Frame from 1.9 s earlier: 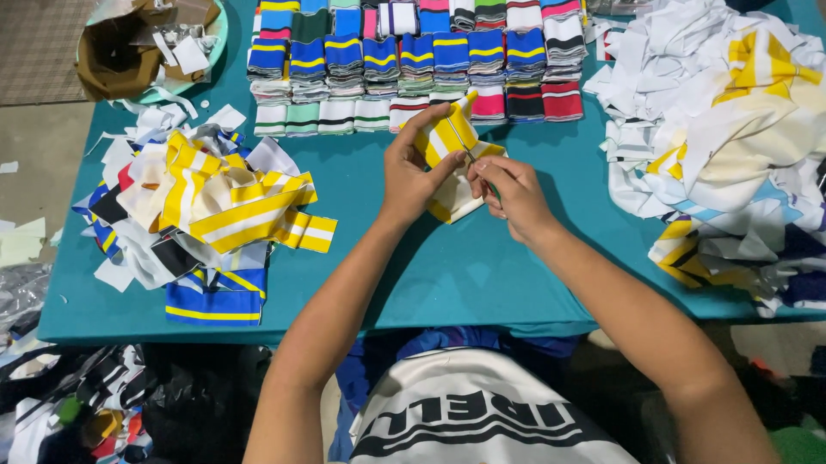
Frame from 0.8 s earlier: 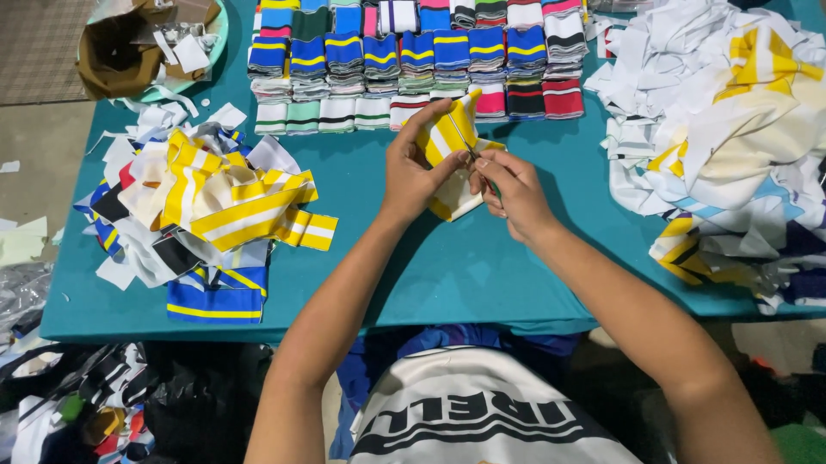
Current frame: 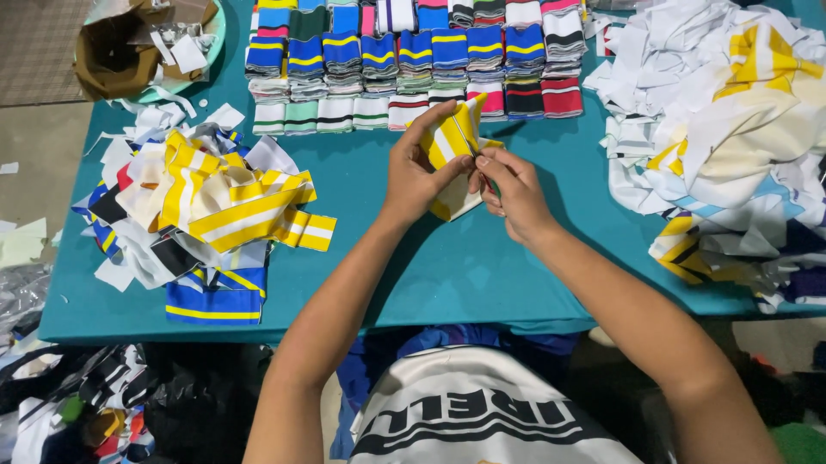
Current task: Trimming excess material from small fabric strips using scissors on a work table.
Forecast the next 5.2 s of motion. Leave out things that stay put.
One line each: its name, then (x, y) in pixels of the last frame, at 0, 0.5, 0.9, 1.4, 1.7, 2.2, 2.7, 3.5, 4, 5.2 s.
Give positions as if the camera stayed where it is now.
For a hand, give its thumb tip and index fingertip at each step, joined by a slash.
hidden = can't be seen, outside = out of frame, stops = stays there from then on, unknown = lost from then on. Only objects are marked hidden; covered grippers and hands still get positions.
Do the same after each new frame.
left hand: (470, 159)/(450, 100) (473, 160)/(453, 101) (468, 157)/(446, 95) (470, 162)/(448, 95) (479, 168)/(461, 103) (467, 148)/(462, 108) (470, 156)/(457, 103) (476, 163)/(462, 104) (479, 166)/(465, 105) (488, 180)/(473, 107)

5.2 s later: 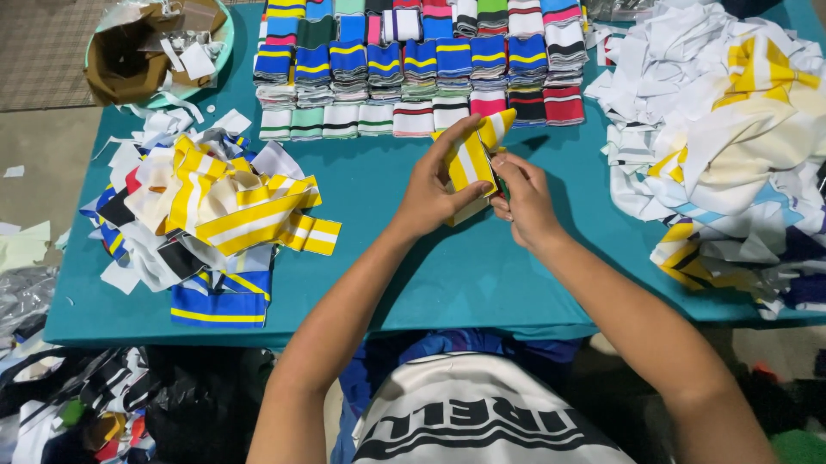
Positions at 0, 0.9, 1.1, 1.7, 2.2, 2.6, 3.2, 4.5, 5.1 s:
yellow and white striped fabric strip: (471, 164) (475, 165) (478, 166) (480, 168) (478, 166) (481, 170) (481, 169) (511, 167) (464, 157)
small thread snips: (499, 184) (502, 184) (503, 185) (504, 185) (504, 184) (505, 184) (507, 183) (593, 111) (508, 147)
left hand: (491, 186)/(476, 115) (496, 192)/(481, 115) (499, 197)/(485, 118) (500, 202)/(489, 121) (501, 205)/(487, 117) (503, 211)/(493, 119) (501, 210)/(492, 118) (462, 183)/(463, 188) (462, 151)/(463, 164)
right hand: (490, 156)/(481, 157) (492, 157)/(485, 159) (493, 153)/(484, 156) (493, 152)/(487, 155) (495, 153)/(486, 158) (495, 149)/(486, 154) (498, 151)/(492, 152) (551, 145)/(537, 108) (469, 166)/(481, 162)

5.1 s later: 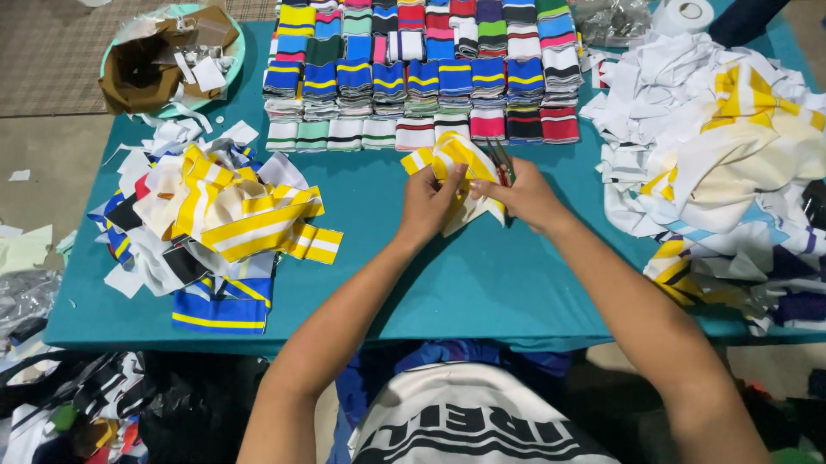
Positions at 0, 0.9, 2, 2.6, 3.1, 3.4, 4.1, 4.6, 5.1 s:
small thread snips: (503, 165) (502, 168) (515, 161) (516, 148) (483, 182) (486, 187) stops
left hand: (460, 168)/(461, 181) (455, 160)/(444, 191) (468, 187)/(452, 171) (460, 171)/(440, 148) (468, 179)/(450, 145) (475, 182)/(455, 146) (479, 190)/(460, 148) (479, 192)/(464, 153) (481, 194)/(466, 155)
right hand: (467, 182)/(478, 179) (470, 184)/(478, 178) (484, 174)/(490, 174) (520, 141)/(501, 155) (487, 163)/(473, 194) (487, 165)/(477, 189) (489, 163)/(478, 189) (492, 165)/(477, 186) (491, 163)/(483, 192)

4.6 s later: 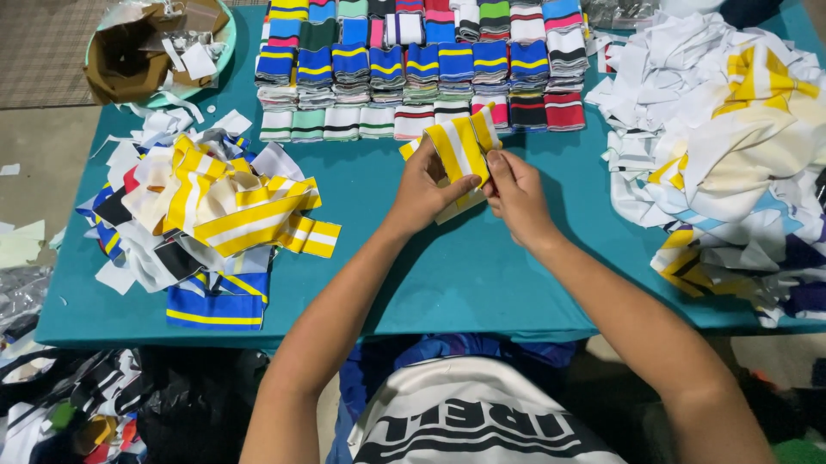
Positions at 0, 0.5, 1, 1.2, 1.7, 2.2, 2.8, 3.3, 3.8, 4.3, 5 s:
yellow and white striped fabric strip: (461, 153) (461, 153) (462, 154) (466, 158) (468, 162) (470, 162) (468, 162) (466, 155) (470, 154) (465, 143) (490, 182)
small thread snips: (492, 178) (492, 177) (492, 176) (495, 176) (497, 176) (500, 174) (499, 175) (539, 141) (523, 154) (580, 159) (526, 160)
left hand: (481, 180)/(465, 140) (483, 182)/(467, 143) (483, 181)/(467, 142) (486, 188)/(473, 146) (487, 195)/(476, 150) (485, 198)/(475, 152) (484, 197)/(473, 148) (485, 195)/(471, 142) (511, 216)/(499, 156) (415, 130)/(382, 107) (492, 179)/(482, 209)
right hand: (494, 152)/(478, 174) (493, 150)/(485, 180) (493, 148)/(489, 181) (495, 145)/(491, 179) (495, 141)/(492, 179) (497, 139)/(495, 179) (497, 143)/(494, 178) (518, 130)/(506, 139) (482, 178)/(491, 165) (535, 206)/(521, 165) (492, 185)/(491, 172)

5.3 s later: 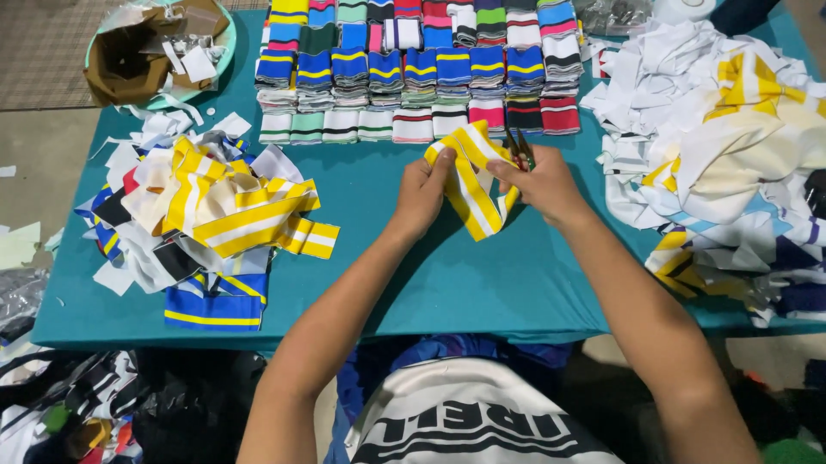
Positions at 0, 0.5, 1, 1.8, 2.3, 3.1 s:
yellow and white striped fabric strip: (472, 174) (463, 158) (462, 157) (459, 166) (449, 147) (466, 170)
small thread snips: (520, 152) (536, 140) (533, 135) (527, 136) (481, 163) (522, 147)
left hand: (450, 149)/(453, 186) (425, 134)/(438, 156) (436, 142)/(446, 161) (448, 150)/(447, 170) (452, 149)/(440, 134) (455, 152)/(453, 149)
right hand: (482, 159)/(496, 171) (499, 147)/(515, 153) (518, 131)/(522, 157) (520, 136)/(504, 136) (492, 158)/(474, 176) (492, 165)/(501, 166)

